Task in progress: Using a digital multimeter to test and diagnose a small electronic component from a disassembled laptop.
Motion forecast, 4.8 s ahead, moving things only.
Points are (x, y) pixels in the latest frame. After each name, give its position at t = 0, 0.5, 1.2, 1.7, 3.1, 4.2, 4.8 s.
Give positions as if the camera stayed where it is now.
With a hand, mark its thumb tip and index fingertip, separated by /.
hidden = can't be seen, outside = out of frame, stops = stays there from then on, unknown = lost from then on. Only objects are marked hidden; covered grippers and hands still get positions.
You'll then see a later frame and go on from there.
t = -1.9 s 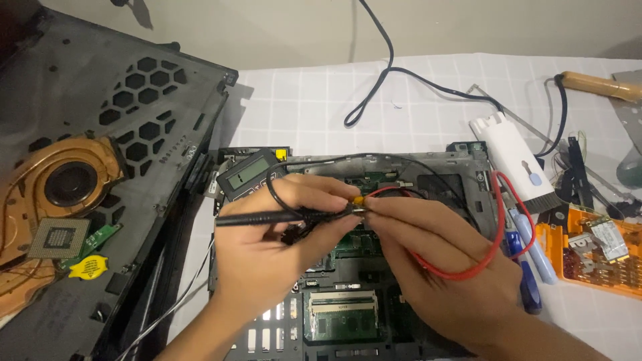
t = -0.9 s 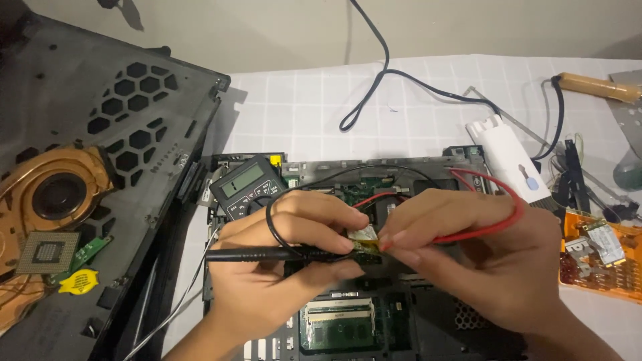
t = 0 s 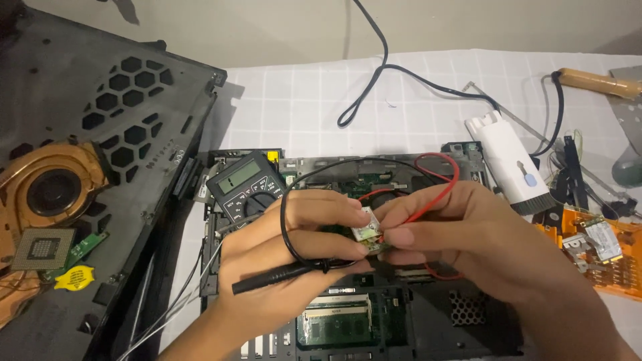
black multimeter probe: (286, 273) (283, 256) (275, 247) (271, 251) (298, 266) (306, 262) (311, 255)
red multimeter probe: (406, 220) (403, 215) (399, 212) (400, 210) (404, 212) (407, 206) (406, 204)
left hand: (367, 263)/(359, 252) (364, 260)/(358, 240) (360, 259)/(352, 233) (356, 255)/(349, 232) (371, 263)/(370, 243) (374, 256)/(368, 243) (374, 256)/(371, 240)
right hand: (392, 232)/(379, 227) (392, 228)/(372, 223) (388, 224)/(373, 224) (387, 217)/(371, 218) (390, 220)/(374, 227) (397, 217)/(378, 227) (396, 216)/(377, 223)

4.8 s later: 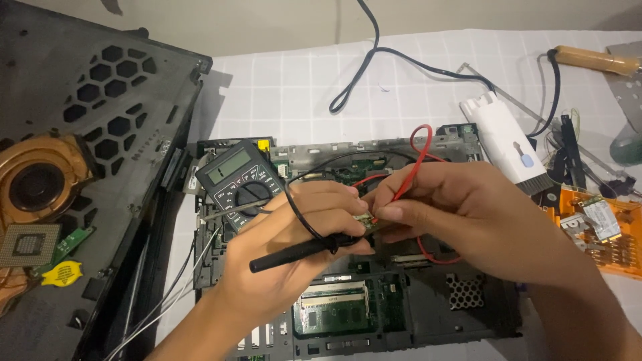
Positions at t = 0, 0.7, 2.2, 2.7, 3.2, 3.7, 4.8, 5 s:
black multimeter probe: (299, 251) (296, 251) (289, 260) (298, 258) (301, 237) (228, 156) (325, 213) (305, 228)
red multimeter probe: (398, 195) (398, 195) (397, 194) (391, 191) (386, 180) (245, 202) (287, 227) (272, 244)
small yellow-taped circuit board with cable: (366, 220) (364, 221) (361, 217) (359, 216) (357, 212) (380, 190) hidden hidden
left hand: (364, 249)/(360, 233) (361, 247)/(359, 236) (367, 245)/(354, 228) (362, 244)/(355, 231) (356, 237)/(347, 221) (282, 190)/(309, 183) (329, 253)/(310, 246) (313, 270)/(306, 271)
right hand: (388, 207)/(368, 215) (384, 208)/(365, 216) (380, 205)/(363, 214) (380, 206)/(362, 210) (375, 198)/(363, 205) (408, 228)/(392, 202) unknown

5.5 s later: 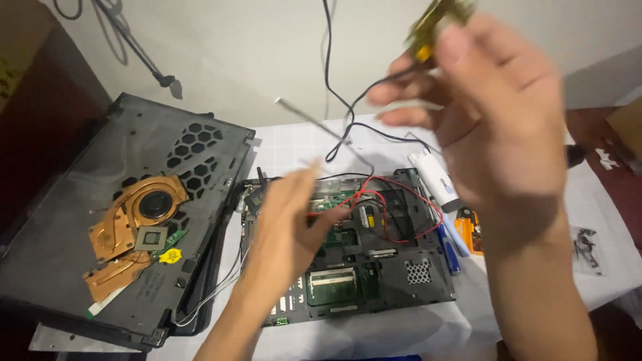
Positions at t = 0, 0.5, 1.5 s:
small yellow-taped circuit board with cable: (436, 28) (387, 125) (346, 141)
left hand: (343, 211)/(323, 159) (310, 164)/(328, 166) (262, 160)/(263, 157)
right hand: (441, 42)/(419, 51) (388, 126)/(380, 126) (345, 145)/(342, 153)

